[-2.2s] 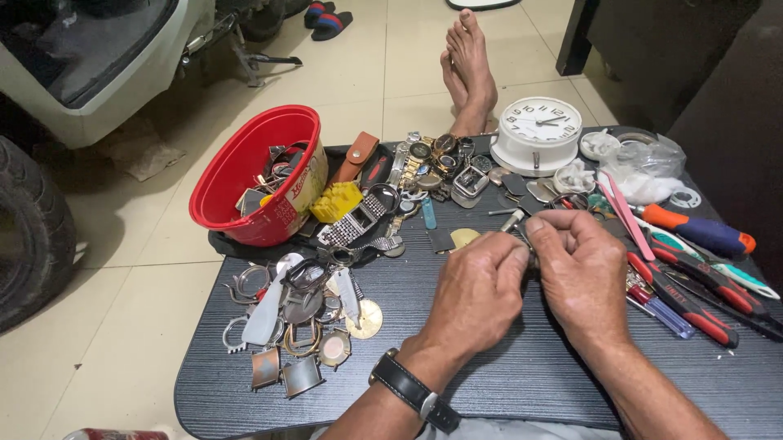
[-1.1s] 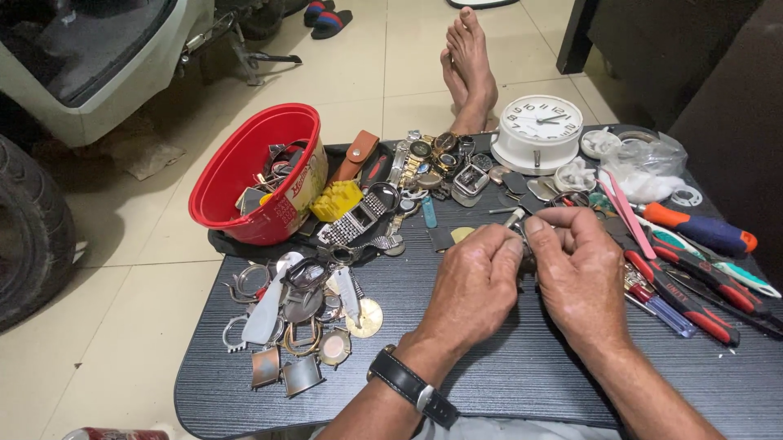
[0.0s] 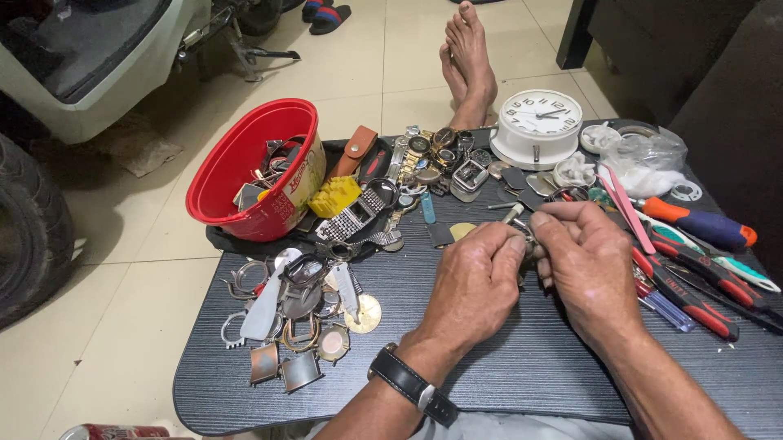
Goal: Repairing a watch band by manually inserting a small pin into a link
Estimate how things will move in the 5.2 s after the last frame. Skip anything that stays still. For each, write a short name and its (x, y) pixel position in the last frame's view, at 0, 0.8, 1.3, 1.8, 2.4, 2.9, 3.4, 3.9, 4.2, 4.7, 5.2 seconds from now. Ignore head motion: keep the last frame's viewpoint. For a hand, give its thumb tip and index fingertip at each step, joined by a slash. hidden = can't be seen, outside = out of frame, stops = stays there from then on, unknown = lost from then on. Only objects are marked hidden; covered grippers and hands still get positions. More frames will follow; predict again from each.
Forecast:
right hand: (538, 217)/(541, 209) (536, 221)/(537, 217) (538, 222)/(537, 220) (530, 223)/(534, 221) (534, 216)/(536, 216) (540, 218)/(537, 215) (537, 220)/(537, 219) (542, 219)/(537, 219) (539, 224)/(534, 225) (542, 215)/(538, 214) (541, 220)/(536, 220)

